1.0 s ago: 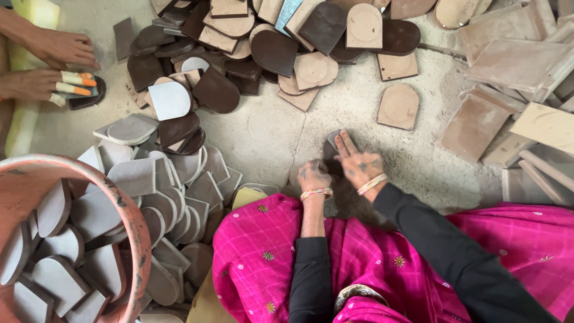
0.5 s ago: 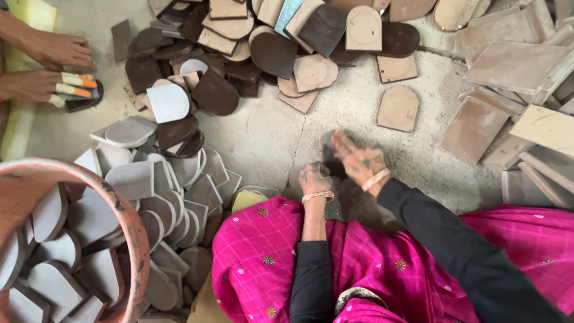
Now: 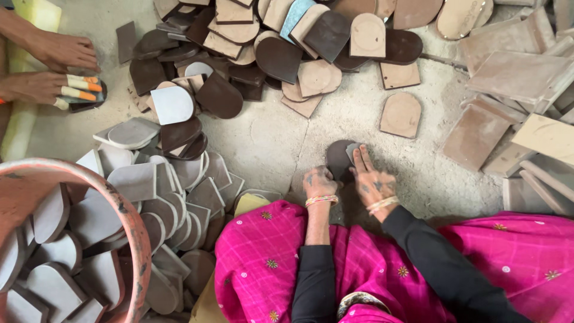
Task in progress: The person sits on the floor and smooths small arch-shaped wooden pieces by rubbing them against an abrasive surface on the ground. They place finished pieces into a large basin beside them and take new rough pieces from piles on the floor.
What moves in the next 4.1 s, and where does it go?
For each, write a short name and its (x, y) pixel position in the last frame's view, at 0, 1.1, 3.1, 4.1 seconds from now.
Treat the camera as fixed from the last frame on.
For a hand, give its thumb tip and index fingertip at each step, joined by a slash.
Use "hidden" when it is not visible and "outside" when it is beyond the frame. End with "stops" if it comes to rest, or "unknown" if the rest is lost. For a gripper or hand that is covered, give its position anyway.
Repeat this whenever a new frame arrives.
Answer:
small gray sandpaper piece: (352, 152) (355, 152) (351, 167) (344, 176)
left hand: (340, 186)/(329, 180) (334, 180)/(333, 174) (321, 167)/(323, 149) (206, 191)/(200, 189)
right hand: (351, 168)/(356, 145) (353, 169)/(359, 147) (362, 194)/(355, 166) (354, 195)/(344, 171)

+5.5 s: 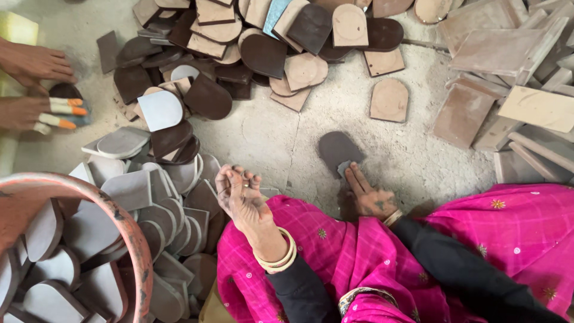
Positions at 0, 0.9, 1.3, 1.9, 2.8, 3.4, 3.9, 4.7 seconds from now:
dark arch-shaped wooden piece: (340, 152) (340, 152) (340, 152) (338, 153) (174, 220) (35, 300) stops
small gray sandpaper piece: (344, 169) (341, 164) (333, 183) hidden hidden hidden hidden hidden
left hand: (230, 174)/(226, 172) (231, 173)/(227, 171) (251, 161)/(245, 158) (340, 158)/(324, 131) (160, 264)/(149, 251) (254, 185)/(269, 187) (384, 122)/(358, 100) (320, 146)/(319, 139)
right hand: (363, 189)/(353, 165) (394, 160)/(378, 137) (347, 208)/(337, 186) (343, 210)/(330, 194) (360, 192)/(344, 182) (363, 195)/(344, 184) (347, 207)/(347, 198) (355, 203)/(340, 192)

